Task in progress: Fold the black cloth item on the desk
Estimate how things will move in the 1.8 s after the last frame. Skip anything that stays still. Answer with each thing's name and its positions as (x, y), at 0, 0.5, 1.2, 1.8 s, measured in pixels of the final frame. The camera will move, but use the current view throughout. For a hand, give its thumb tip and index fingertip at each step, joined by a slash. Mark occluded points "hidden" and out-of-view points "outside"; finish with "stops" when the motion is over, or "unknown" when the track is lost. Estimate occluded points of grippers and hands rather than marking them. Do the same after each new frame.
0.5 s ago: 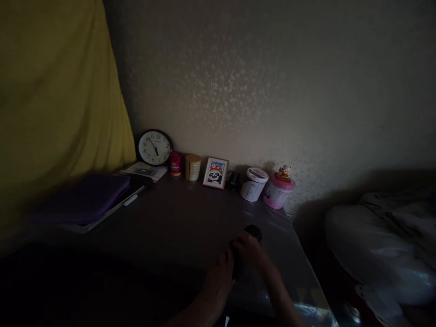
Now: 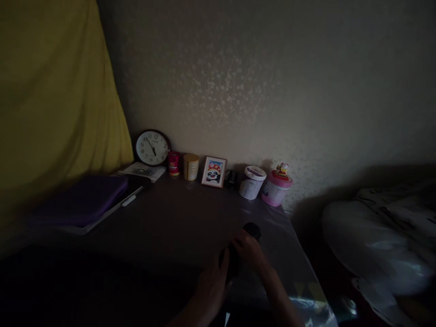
left hand: (224, 281)/(227, 250) (215, 286)/(225, 251) stops
right hand: (234, 237)/(230, 239) (238, 235)/(231, 233) (271, 244)/(266, 240) (277, 252)/(273, 249)

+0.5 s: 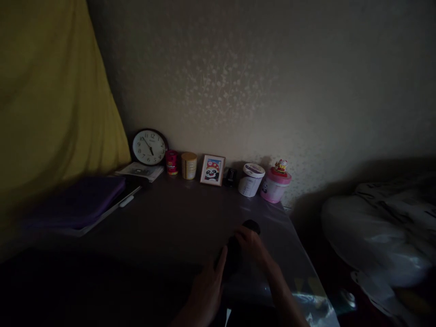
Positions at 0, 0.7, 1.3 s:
right hand: (237, 233)/(230, 231) (270, 241)/(265, 237) (277, 248)/(272, 245)

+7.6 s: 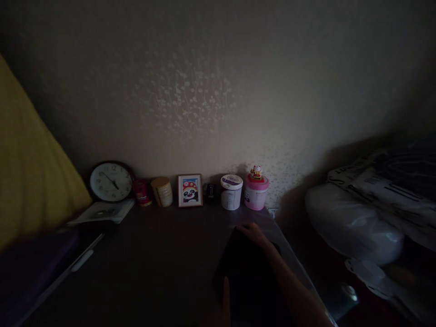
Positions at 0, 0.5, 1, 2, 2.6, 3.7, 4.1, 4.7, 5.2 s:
black folding umbrella: (244, 269) (242, 272) (243, 277) (245, 275) (240, 278) (243, 267) (240, 273) (241, 274) (244, 273)
left hand: (228, 310)/(225, 281) (226, 312)/(229, 282) (223, 314)/(225, 283) (231, 326)/(223, 282) (238, 316)/(227, 297) (229, 324)/(224, 279) (228, 323)/(220, 281) (231, 322)/(220, 282) (234, 319)/(221, 283)
right hand: (238, 226)/(238, 230) (237, 228)/(237, 231) (228, 249)/(230, 251) (270, 267)/(269, 264) (227, 253)/(230, 243) (226, 268)/(221, 269) (231, 235)/(228, 238) (244, 237)/(241, 232) (276, 263)/(273, 260)

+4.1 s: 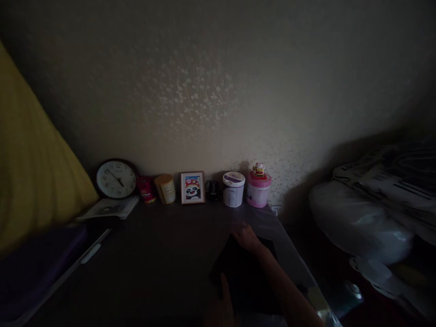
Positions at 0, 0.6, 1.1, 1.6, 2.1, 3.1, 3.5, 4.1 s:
left hand: (229, 316)/(221, 276) (232, 315)/(222, 277) (235, 312)/(223, 277) (235, 312)/(223, 277) (240, 309)/(227, 282) (232, 310)/(236, 272) (224, 308)/(234, 272) (223, 308)/(235, 271)
right hand: (233, 231)/(230, 234) (246, 234)/(243, 229) (278, 259)/(275, 256) (274, 260)/(272, 259) (242, 241)/(243, 235) (224, 250)/(219, 254) (228, 259)/(223, 262) (233, 227)/(230, 227)

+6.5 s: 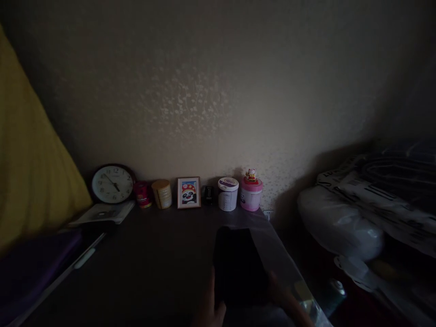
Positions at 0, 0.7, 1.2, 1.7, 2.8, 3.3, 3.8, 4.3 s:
left hand: (218, 303)/(212, 269) (221, 310)/(217, 275) (230, 302)/(222, 289) unknown
right hand: (261, 279)/(254, 272) (261, 259)/(261, 265) (246, 241)/(243, 242) (219, 244)/(219, 241) (225, 244)/(220, 239) (220, 244)/(217, 247) (250, 236)/(248, 235) (259, 255)/(257, 255)

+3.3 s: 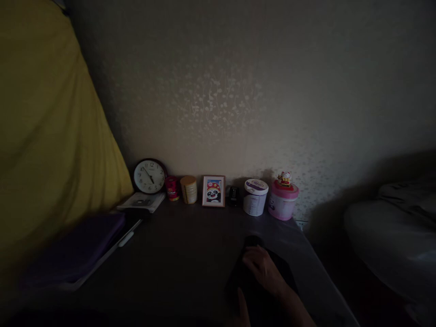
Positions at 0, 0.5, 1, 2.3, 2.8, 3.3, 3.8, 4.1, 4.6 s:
right hand: (247, 255)/(243, 257) (282, 252)/(278, 249) (293, 279)/(289, 277) (245, 258)/(246, 249) (244, 262)/(238, 262) (252, 259)/(245, 253) (251, 263)/(244, 261) (254, 243)/(249, 238) (294, 278)/(288, 276)

